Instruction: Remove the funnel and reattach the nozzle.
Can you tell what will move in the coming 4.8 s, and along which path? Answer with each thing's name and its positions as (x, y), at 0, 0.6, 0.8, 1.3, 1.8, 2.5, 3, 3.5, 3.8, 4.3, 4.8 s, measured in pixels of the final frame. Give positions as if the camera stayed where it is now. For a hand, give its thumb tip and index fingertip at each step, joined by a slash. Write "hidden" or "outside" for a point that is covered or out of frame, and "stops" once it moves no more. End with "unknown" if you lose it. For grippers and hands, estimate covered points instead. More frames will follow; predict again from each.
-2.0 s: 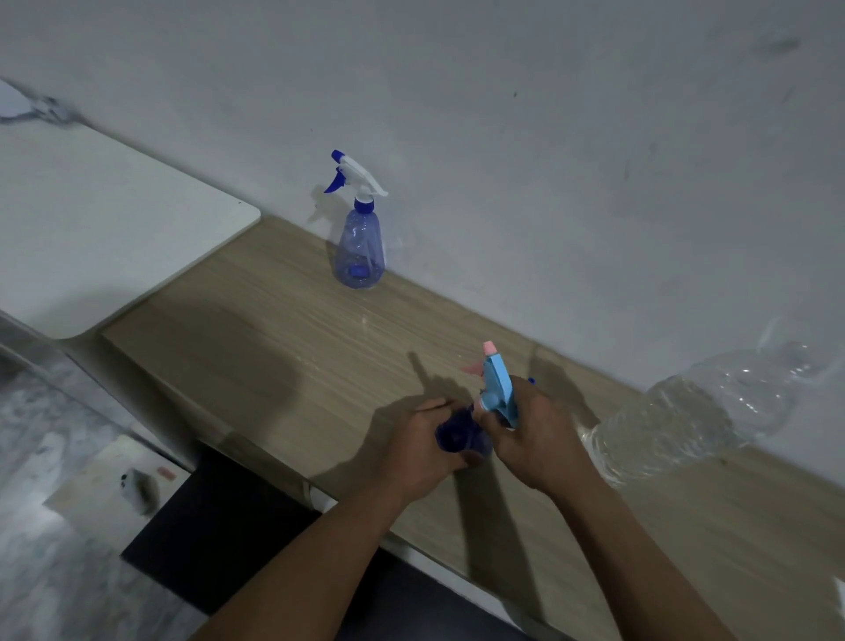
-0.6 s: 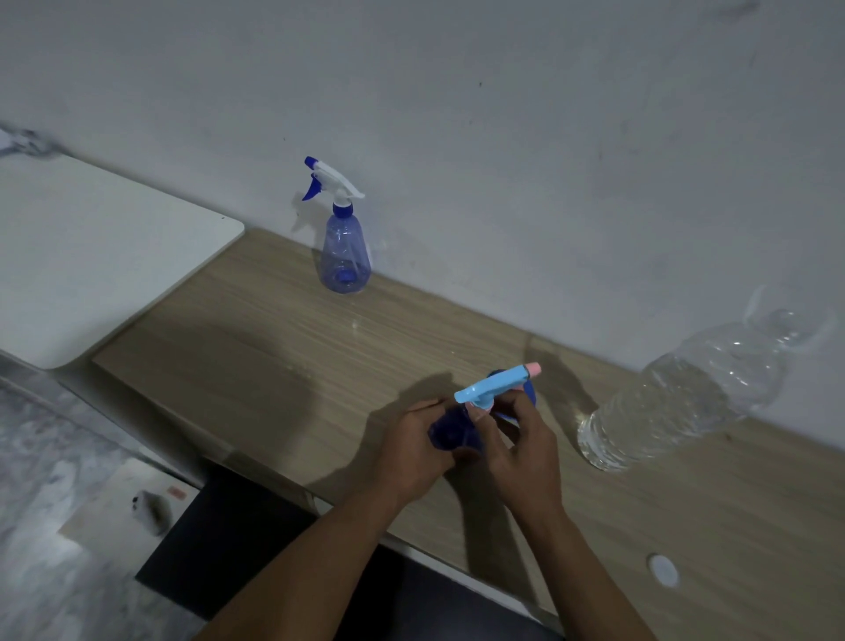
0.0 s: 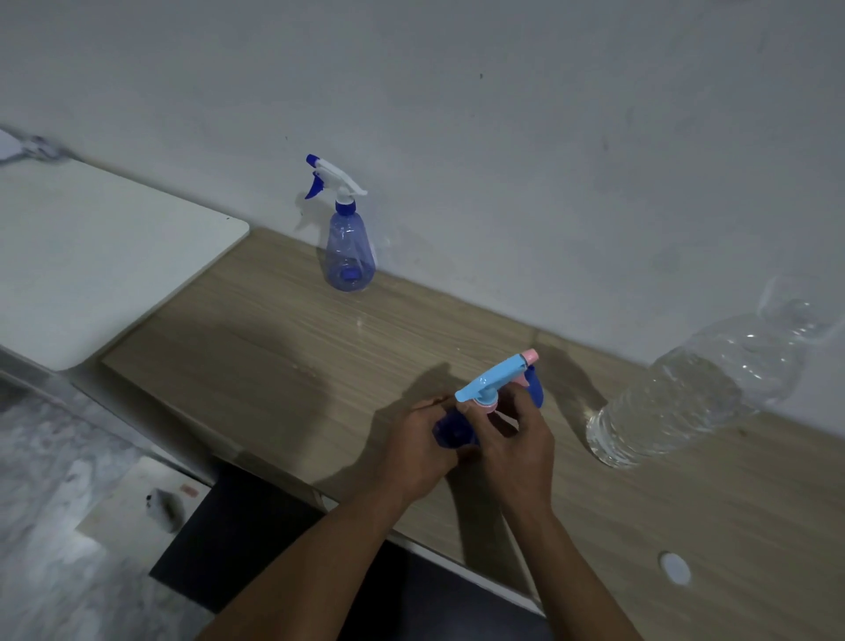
small round dark blue spray bottle: (454, 427) (455, 426) (456, 425) (454, 426) (453, 426) (454, 428) (455, 428) (456, 425) (453, 428) (457, 427) (452, 475)
light blue and pink spray nozzle: (495, 379) (499, 381) (495, 378) (500, 382) (499, 383) (498, 382) (500, 381) (500, 378) (498, 378) (498, 377) (479, 389)
left hand: (476, 450)/(470, 405) (483, 448)/(472, 401) (483, 447)/(474, 398) (475, 446)/(471, 395) (477, 447)/(472, 396) (472, 445)/(468, 399) (473, 448)/(470, 399) (471, 451)/(476, 400) (475, 448)/(470, 400) (449, 443)/(449, 416) (382, 428)/(356, 388)
right hand: (467, 403)/(481, 387) (471, 401)/(483, 388) (484, 398)/(481, 387) (476, 401)/(481, 388) (477, 400)/(486, 388) (470, 401)/(481, 391) (475, 401)/(480, 390) (479, 405)/(478, 391) (472, 395)/(480, 392) (462, 398)/(526, 383) (460, 391)/(462, 405)

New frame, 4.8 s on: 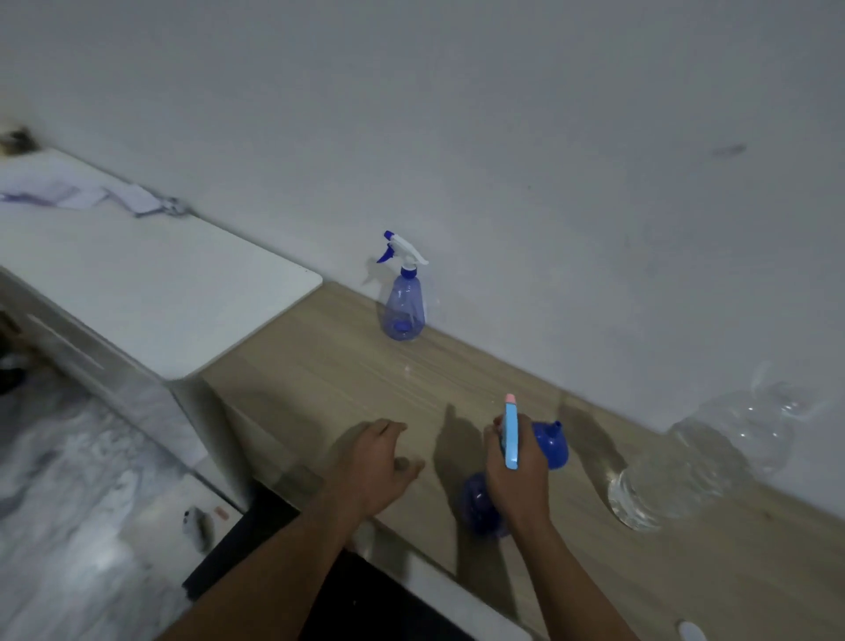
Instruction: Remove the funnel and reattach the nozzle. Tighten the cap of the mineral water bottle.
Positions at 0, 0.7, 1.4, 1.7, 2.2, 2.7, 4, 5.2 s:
small round dark blue spray bottle: (483, 505) (446, 618) (449, 631) (458, 633) (453, 605) (414, 420) (457, 335) (478, 345)
light blue and pink spray nozzle: (511, 432) (418, 484) (429, 492) (431, 497) (434, 474) (433, 357) (461, 290) (482, 298)
left hand: (425, 457)/(404, 422) (331, 440)/(306, 405) (324, 448)/(302, 410) (332, 451)/(308, 419) (333, 443)/(313, 401) (403, 438)/(411, 393) (454, 343)/(458, 340) (682, 503)/(666, 438)
right hand: (495, 432)/(495, 444) (396, 470)/(406, 503) (407, 479)/(416, 519) (411, 477)/(419, 519) (417, 458)/(430, 476) (429, 369)/(423, 357) (495, 329)/(515, 313) (704, 622)/(714, 597)

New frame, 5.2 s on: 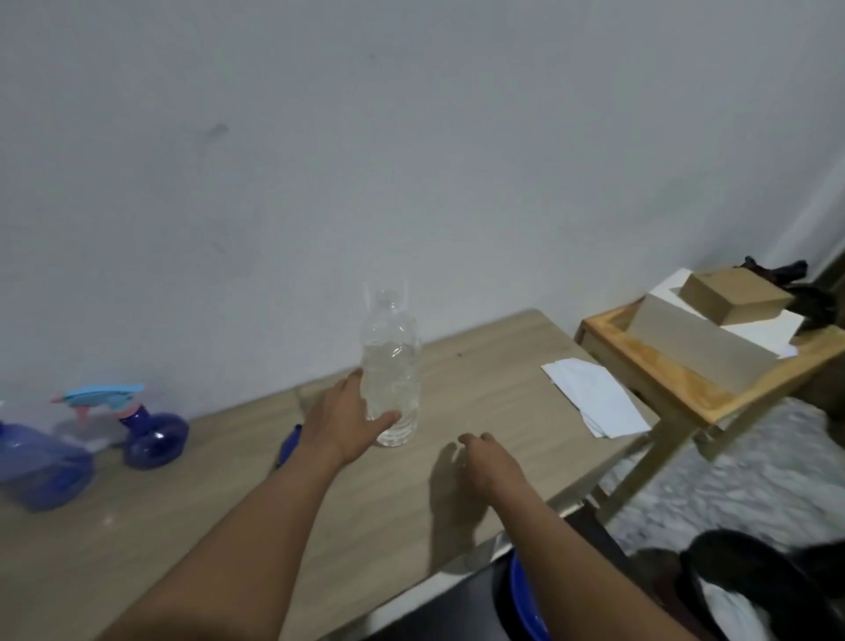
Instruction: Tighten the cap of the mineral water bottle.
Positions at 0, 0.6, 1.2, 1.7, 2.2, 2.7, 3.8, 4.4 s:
blue plastic funnel: (289, 447) (289, 447) (289, 447) (289, 447) (289, 447) (289, 447) (312, 444) (249, 429)
large clear water bottle: (391, 370) (394, 369) (394, 372) (394, 371) (392, 370) (390, 367) (388, 364) (302, 349)
white bottle cap: hidden (463, 356) (395, 297) (396, 296) (390, 295) (388, 296) (379, 297) (283, 272)
left hand: (399, 412)/(366, 374) (420, 394)/(364, 362) (428, 367)/(360, 335) (428, 367)/(360, 337) (425, 364)/(355, 335) (425, 363)/(358, 339) (332, 447)/(288, 427) (261, 436)/(232, 421)
right hand: (464, 463)/(461, 440) (451, 366)/(454, 360) (392, 293)/(376, 282) (364, 304)/(405, 293) (373, 299)/(383, 291) (372, 300)/(381, 299) (372, 403)/(403, 353) (297, 384)/(328, 310)

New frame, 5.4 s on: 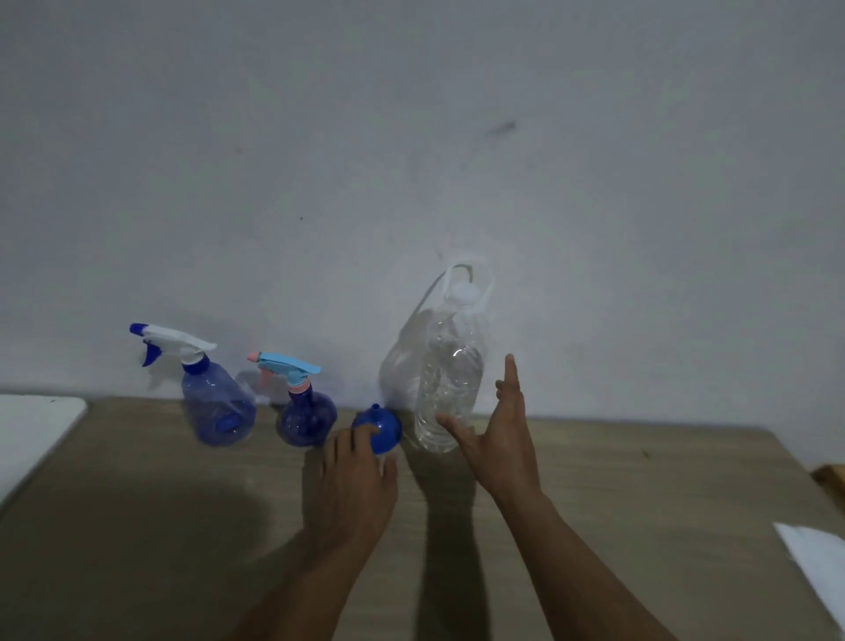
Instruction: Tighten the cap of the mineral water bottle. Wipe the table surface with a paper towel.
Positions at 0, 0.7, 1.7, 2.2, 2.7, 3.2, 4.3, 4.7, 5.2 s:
white paper towel: (816, 566) (816, 566) (827, 586) (830, 584) (826, 603) outside (564, 410) (305, 433) (190, 521)
left hand: (390, 466)/(374, 442) (680, 515)/(675, 486) (830, 573)/(834, 573) outside outside outside (528, 416)/(534, 418) (192, 441)/(205, 444) (91, 482)/(96, 485)
right hand: (438, 416)/(514, 353) (762, 567)/(775, 536) outside outside outside outside (638, 431)/(628, 431) (304, 454)/(291, 456) (187, 494)/(180, 497)

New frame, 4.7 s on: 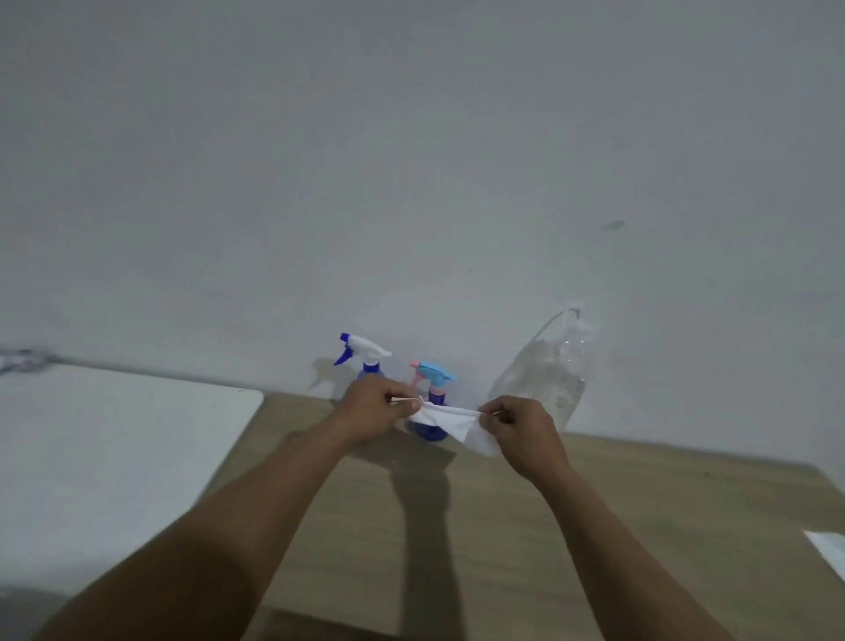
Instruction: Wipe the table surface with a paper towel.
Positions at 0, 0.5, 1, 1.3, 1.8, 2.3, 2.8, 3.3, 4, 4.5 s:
white paper towel: (450, 422) (325, 474) (327, 497) (329, 497) (328, 491) (343, 491) (373, 484) (424, 479) (452, 483) (556, 489)
left hand: (413, 406)/(418, 409) (309, 440)/(308, 444) (313, 486)/(318, 477) (305, 497)/(324, 489) (302, 495)/(309, 478) (321, 499)/(341, 473) (351, 493)/(358, 467) (396, 498)/(393, 472) (431, 506)/(421, 478) (535, 498)/(521, 466)
right hand: (485, 419)/(478, 419) (370, 457)/(364, 459) (349, 518)/(352, 501) (349, 508)/(351, 488) (352, 531)/(365, 499) (340, 560)/(345, 523) (371, 531)/(377, 504) (420, 499)/(429, 488) (449, 516)/(451, 492) (560, 521)/(556, 499)

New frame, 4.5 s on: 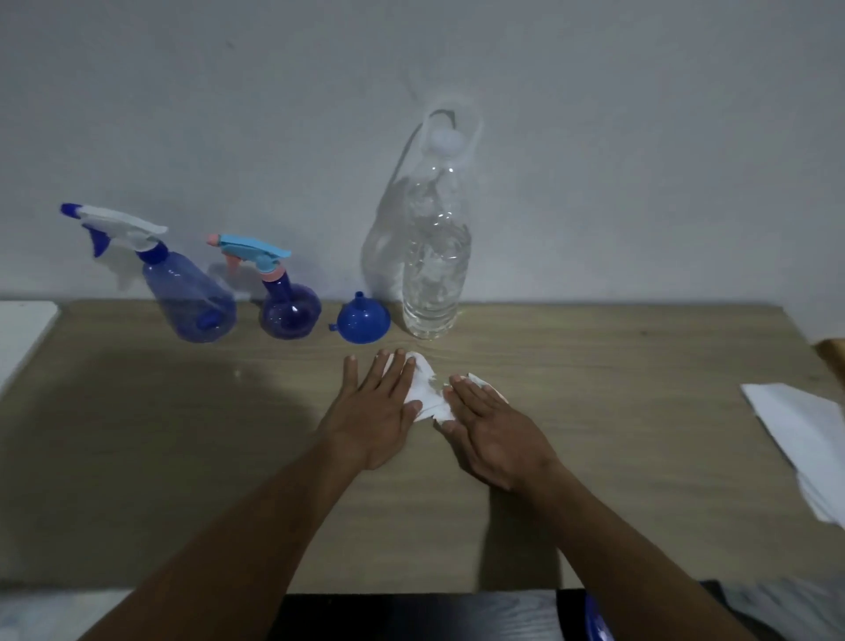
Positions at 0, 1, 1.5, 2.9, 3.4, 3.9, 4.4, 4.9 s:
white paper towel: (432, 391) (270, 427) (105, 461) (411, 529) (258, 525) (317, 555) (699, 616) outside
left hand: (415, 399)/(408, 356) (253, 456)/(268, 401) (78, 498)/(98, 463) (383, 571)/(387, 499) (224, 554)/(241, 496) (302, 557)/(316, 541) (704, 640)/(700, 624) outside
right hand: (447, 421)/(453, 389) (250, 460)/(281, 414) (54, 501)/(132, 440) (446, 546)/(451, 493) (288, 570)/(275, 510) (347, 571)/(337, 556) outside/(717, 637) outside

